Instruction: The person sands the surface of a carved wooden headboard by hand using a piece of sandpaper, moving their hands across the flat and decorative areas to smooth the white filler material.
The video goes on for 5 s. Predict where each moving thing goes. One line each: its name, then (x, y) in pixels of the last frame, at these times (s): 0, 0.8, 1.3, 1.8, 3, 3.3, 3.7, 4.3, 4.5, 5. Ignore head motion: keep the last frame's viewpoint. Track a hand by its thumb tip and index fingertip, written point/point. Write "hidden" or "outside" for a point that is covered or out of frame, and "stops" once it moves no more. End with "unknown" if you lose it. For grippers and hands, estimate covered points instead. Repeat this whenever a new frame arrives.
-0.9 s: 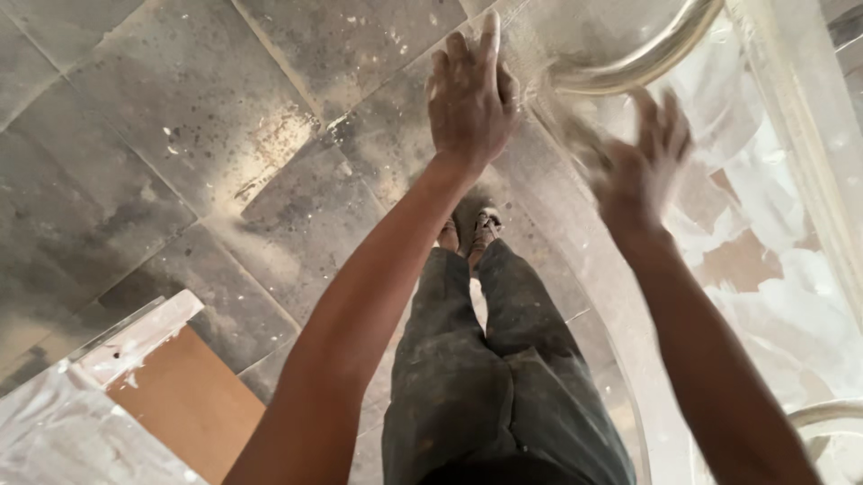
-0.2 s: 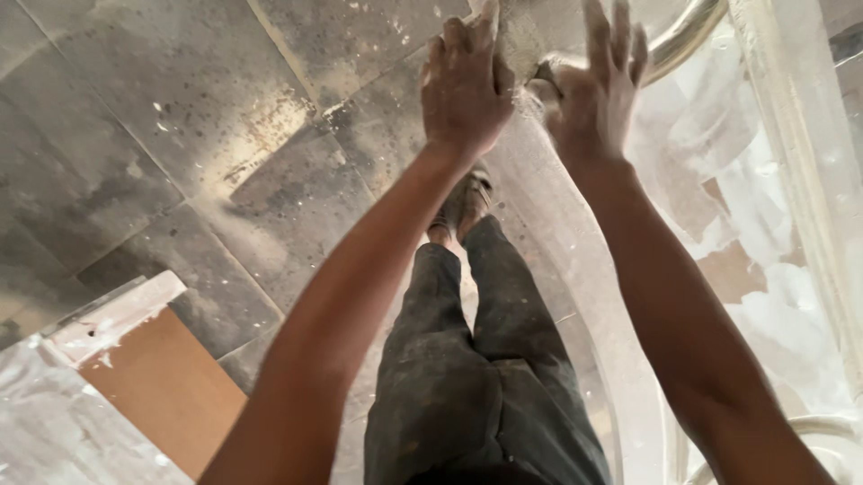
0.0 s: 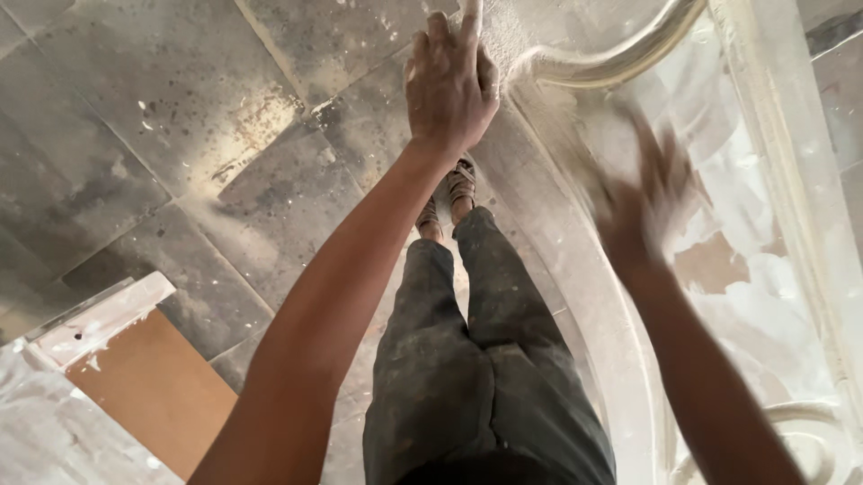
folded piece of sandpaper: (583, 159) hidden hidden hidden (626, 187) (548, 154) (533, 145) (533, 147) (542, 151) (533, 123)
left hand: (482, 41)/outside (475, 170)/(473, 132) (479, 230)/(474, 210) (488, 174)/(481, 139) (503, 124)/(495, 101) (504, 129)/(500, 99) (501, 131)/(493, 102) (491, 125)/(486, 98) (490, 127)/(481, 99) (494, 132)/(473, 97)
right hand: (582, 171)/(597, 193) (641, 181)/(641, 162) (593, 158)/(596, 142) (622, 165)/(620, 148) (618, 221)/(603, 198) (565, 220)/(542, 194) (557, 206)/(518, 155) (557, 212)/(525, 163) (588, 196)/(533, 155) (567, 146)/(524, 136)

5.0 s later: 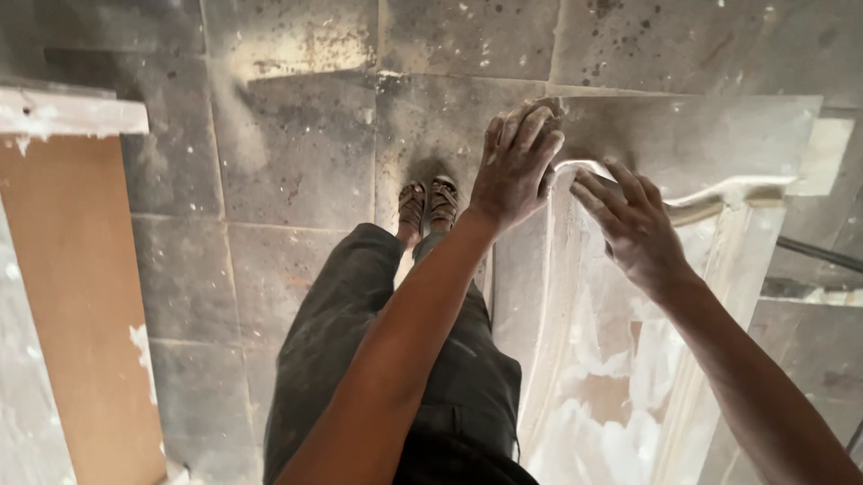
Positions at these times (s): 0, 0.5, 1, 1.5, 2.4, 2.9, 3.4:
folded piece of sandpaper: (588, 175) (565, 176) (567, 194) (588, 199) (568, 192) (584, 191) (593, 202)
left hand: (551, 166)/(554, 132) (549, 165)/(555, 130) (555, 180)/(561, 147) (552, 185)/(562, 152) (552, 177)/(560, 149) (549, 170)/(557, 142) (552, 164)/(561, 131)
right hand: (603, 205)/(579, 182) (589, 205)/(552, 187) (583, 214)/(566, 192) (597, 236)/(573, 212) (587, 235)/(573, 196) (587, 226)/(575, 194) (619, 223)/(594, 198)

